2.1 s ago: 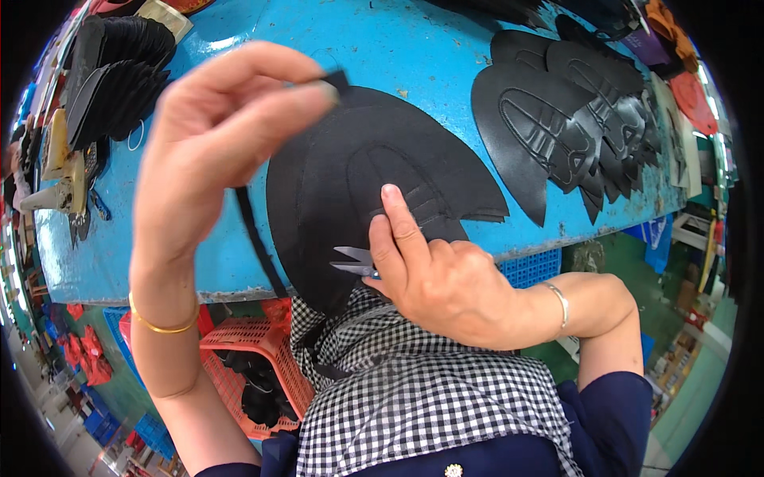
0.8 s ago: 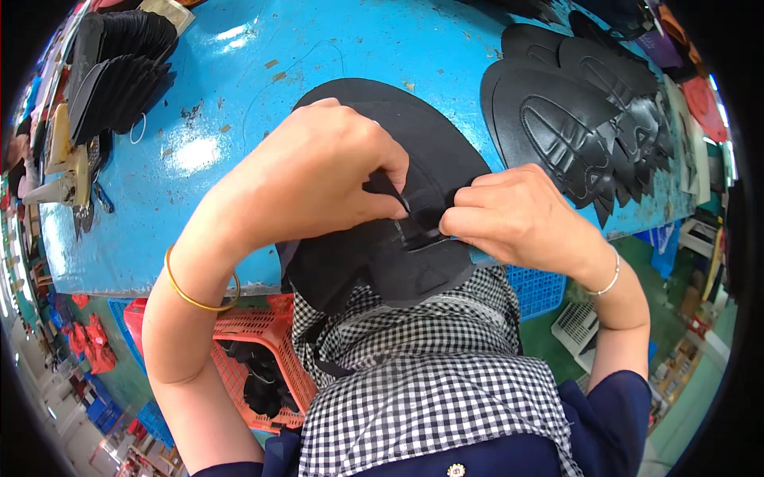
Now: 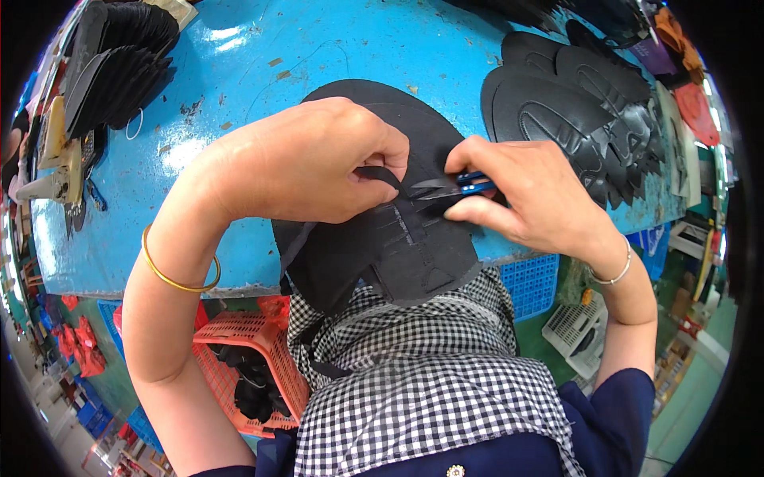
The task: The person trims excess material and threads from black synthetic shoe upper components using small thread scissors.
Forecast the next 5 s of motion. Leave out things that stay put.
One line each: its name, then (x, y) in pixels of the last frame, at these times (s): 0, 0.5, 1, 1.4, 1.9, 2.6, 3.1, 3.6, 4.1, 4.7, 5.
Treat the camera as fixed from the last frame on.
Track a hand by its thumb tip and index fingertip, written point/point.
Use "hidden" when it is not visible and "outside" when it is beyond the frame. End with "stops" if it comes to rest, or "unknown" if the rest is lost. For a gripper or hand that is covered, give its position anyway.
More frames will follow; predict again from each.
blue-handled thread scissors: (454, 187) (456, 220) (427, 198) (670, 164) (430, 234) (420, 211) (417, 183) (356, 257) (657, 177) (430, 231) (432, 215)
long black fabric strip: (376, 174) (362, 134) (195, 197) (375, 205) (378, 190) (377, 178) (373, 164) (205, 174) (377, 203) (367, 180) (377, 179)
black shoe upper: (395, 203) (395, 203) (375, 200) (567, 130) (567, 130) (567, 130) (567, 130) (567, 130) hidden hidden hidden
left hand: (374, 189)/(375, 175) (375, 158)/(369, 149) (267, 68)/(280, 60) (392, 228)/(392, 219) (380, 200)/(372, 181) (375, 192)/(373, 176) (378, 178)/(374, 167) (233, 32)/(261, 19) (394, 223)/(395, 213) (376, 201)/(361, 180) (379, 194)/(367, 179)
right hand: (451, 208)/(463, 178) (446, 225)/(455, 201) (434, 199)/(433, 179) (652, 153)/(647, 138) (458, 226)/(463, 216) (458, 208)/(452, 200) (427, 194)/(445, 166) (406, 236)/(406, 211) (661, 157)/(647, 137) (457, 224)/(458, 214) (451, 206)/(455, 195)

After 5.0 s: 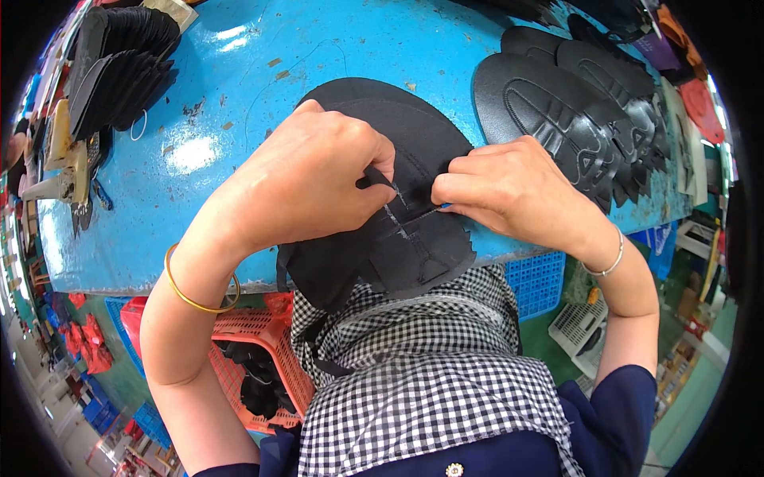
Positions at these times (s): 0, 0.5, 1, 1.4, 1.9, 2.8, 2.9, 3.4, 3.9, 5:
blue-handled thread scissors: (430, 212) (412, 172) (360, 245) (408, 185) (653, 129) (419, 207) (417, 208) (420, 169) (402, 221) (653, 144)
long black fabric strip: (375, 178) (360, 167) (370, 114) (226, 202) (342, 183) (359, 171) (355, 165) (353, 166) (342, 146) (338, 200)
black shoe upper: (398, 197) (398, 197) (398, 197) (366, 199) (538, 120) (538, 120) (538, 120) (538, 120) (538, 120) hidden
left hand: (377, 193)/(365, 177) (367, 182)/(359, 169) (353, 116)/(355, 115) (261, 93)/(268, 73) (366, 212)/(361, 201) (366, 182)/(355, 158) (364, 183)/(353, 163) (359, 186)/(354, 169) (358, 162)/(352, 153) (355, 225)/(354, 215)
right hand: (449, 203)/(452, 192) (413, 188)/(431, 158) (392, 238)/(398, 208) (402, 198)/(409, 179) (647, 136)/(635, 121) (448, 213)/(445, 200) (438, 202)/(435, 191) (422, 186)/(438, 164) (423, 218)/(421, 197) (652, 134)/(637, 118)

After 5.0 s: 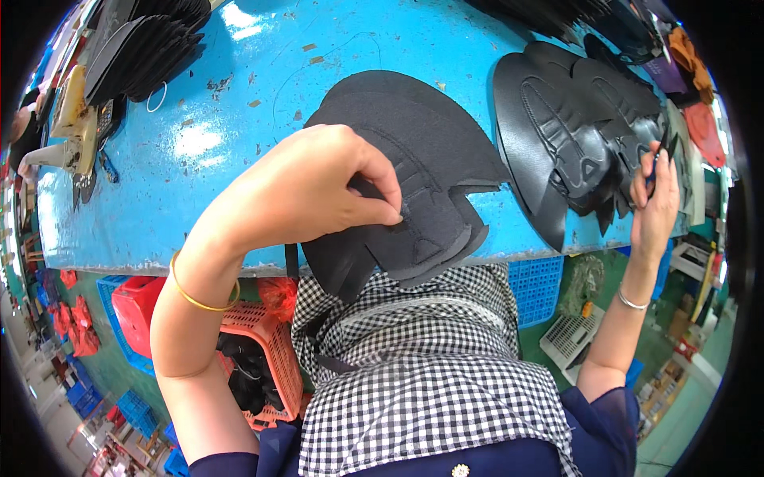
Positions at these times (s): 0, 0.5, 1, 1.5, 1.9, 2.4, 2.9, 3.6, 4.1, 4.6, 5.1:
blue-handled thread scissors: (659, 161) (426, 212) (410, 185) (438, 167) (439, 163) (414, 165) (422, 256) (514, 195) (565, 158) (484, 142) (431, 231)
long black fabric strip: (364, 187) (378, 185) (370, 168) (371, 176) (359, 164) (363, 166) (366, 164) (291, 238) (384, 194) (389, 206) (390, 200)
black shoe upper: (405, 191) (405, 191) (405, 191) (405, 191) (405, 191) (405, 191) (405, 191) (563, 109) (570, 118) stops
left hand: (379, 213)/(378, 203) (387, 201)/(376, 180) (369, 179)/(364, 164) (369, 187)/(369, 174) (361, 178)/(360, 164) (367, 179)/(371, 163) (368, 177)/(366, 165) (385, 171)/(382, 158) (395, 212)/(395, 199) (396, 227)/(397, 215) (399, 212)/(400, 202)
right hand: (658, 152)/(645, 135) (456, 207)/(458, 197) (453, 178)/(445, 170) (440, 189)/(447, 159) (436, 179)/(455, 154) (410, 187)/(425, 157) (451, 238)/(434, 210) (611, 152)/(603, 119) (561, 170)/(557, 150) (478, 160)/(479, 161) (458, 224)/(464, 214)

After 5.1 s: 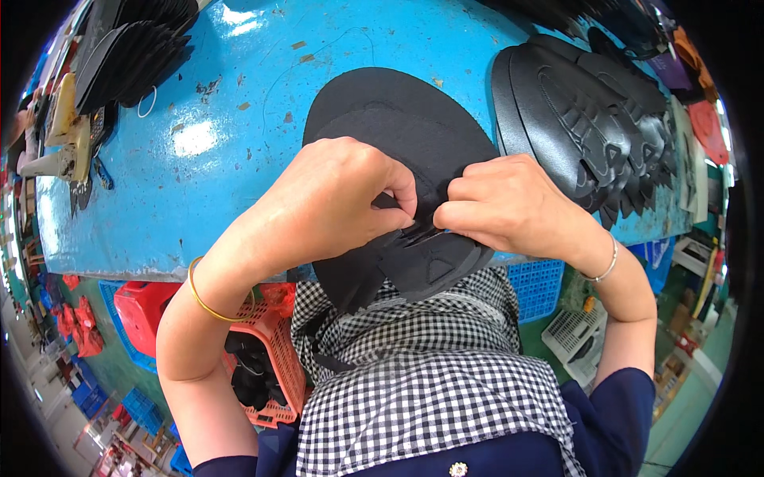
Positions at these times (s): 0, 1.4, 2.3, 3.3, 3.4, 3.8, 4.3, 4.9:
blue-handled thread scissors: (427, 234) (409, 179) hidden (435, 243) (428, 233) (423, 220) (439, 177) (452, 167)
long black fabric strip: (386, 202) (371, 174) (293, 176) (379, 200) (374, 192) (376, 186) (362, 178) (351, 222)
black shoe upper: (419, 203) (419, 203) (561, 114) (585, 130) stops
left hand: (395, 215)/(396, 203) (369, 188)/(371, 173) (377, 179)/(364, 175) (382, 215)/(359, 190) (380, 213)/(360, 189) (366, 200)/(366, 186) (360, 192)/(358, 181) (374, 232)/(373, 218)
right hand: (456, 226)/(462, 217) (415, 193)/(432, 163) (616, 149)/(603, 117) (460, 234)/(460, 225) (455, 224)/(458, 216) (457, 215)/(454, 209) (446, 191)/(452, 159) (445, 172)/(450, 157)

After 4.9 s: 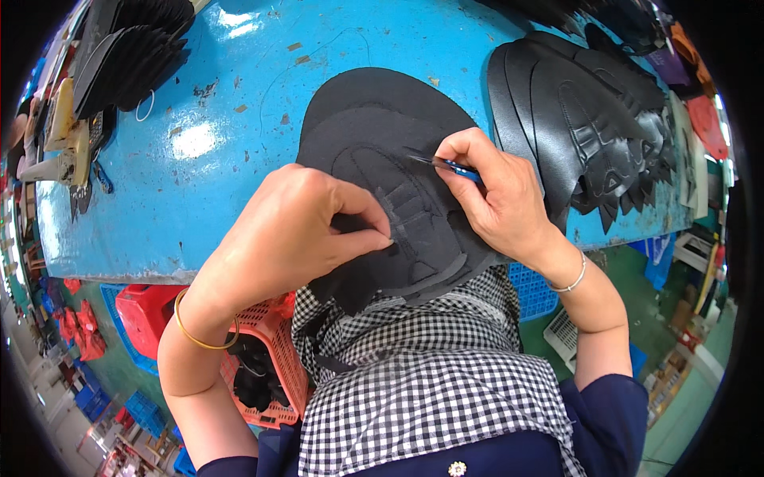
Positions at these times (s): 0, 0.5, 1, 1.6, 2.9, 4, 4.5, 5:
blue-handled thread scissors: (449, 167) (419, 226) (416, 219) (428, 183) hidden (436, 223) (451, 232) (421, 189)
long black fabric strip: (349, 223) (376, 203) (356, 173) (362, 176) (346, 201) (389, 190) (380, 183) (377, 173)
black shoe upper: (394, 209) (394, 209) (394, 209) (394, 209) (605, 126) (595, 137) stops
left hand: (371, 233)/(371, 219) (384, 218)/(384, 202) (363, 192)/(354, 174) (360, 194)/(355, 175) (389, 223)/(382, 215) (382, 205)/(380, 190) (378, 199)/(377, 185) (381, 193)/(376, 178)
right hand: (442, 172)/(446, 157) (451, 222)/(454, 210) (437, 215)/(443, 201) (428, 204)/(442, 176) (664, 156)/(656, 131) (464, 216)/(466, 209) (470, 231)/(472, 218) (433, 201)/(450, 177)

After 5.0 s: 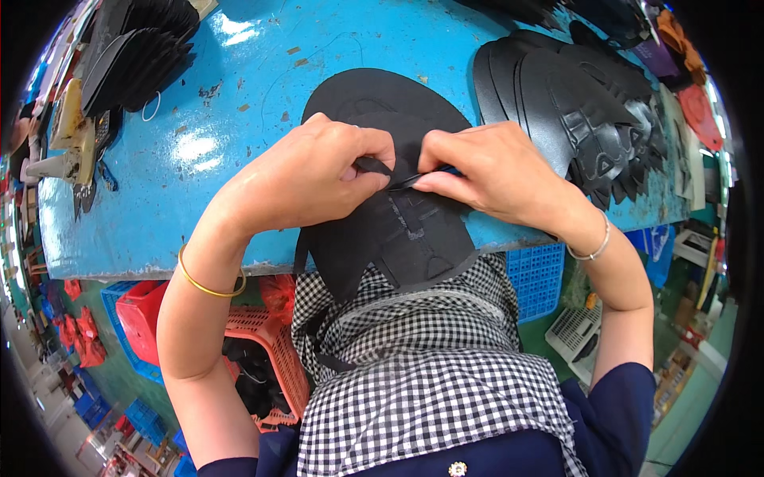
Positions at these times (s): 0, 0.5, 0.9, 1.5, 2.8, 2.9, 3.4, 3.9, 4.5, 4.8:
blue-handled thread scissors: (413, 180) (359, 255) (642, 143) (422, 228) (402, 183) (424, 180) (352, 246) (333, 242) (427, 168) hidden
long black fabric strip: (371, 166) (245, 191) (351, 190) (370, 199) (362, 183) (352, 177) (212, 196) (207, 204) (189, 239) (233, 221)
black shoe upper: (398, 203) (398, 203) (569, 117) (557, 117) (557, 117) (557, 117) (557, 117) (557, 117) (557, 117) hidden
black shoe upper: hidden hidden (397, 197) (397, 197) (397, 197) (397, 197) (397, 197) (397, 197) (377, 165) (547, 115)
left hand: (375, 185)/(371, 171) (292, 84)/(305, 76) (373, 214)/(370, 204) (372, 205)/(362, 185) (358, 198)/(360, 181) (355, 195)/(356, 178) (206, 81)/(232, 60) (179, 74)/(206, 39) (171, 127)/(188, 87) (276, 141)/(267, 139)
right hand: (425, 191)/(441, 167) (408, 237)/(396, 206) (653, 142)/(639, 125) (454, 219)/(451, 210) (406, 197)/(418, 171) (419, 196)/(432, 170) (392, 231)/(385, 204) (375, 230)/(374, 201) (408, 174)/(411, 173) (611, 140)/(595, 126)

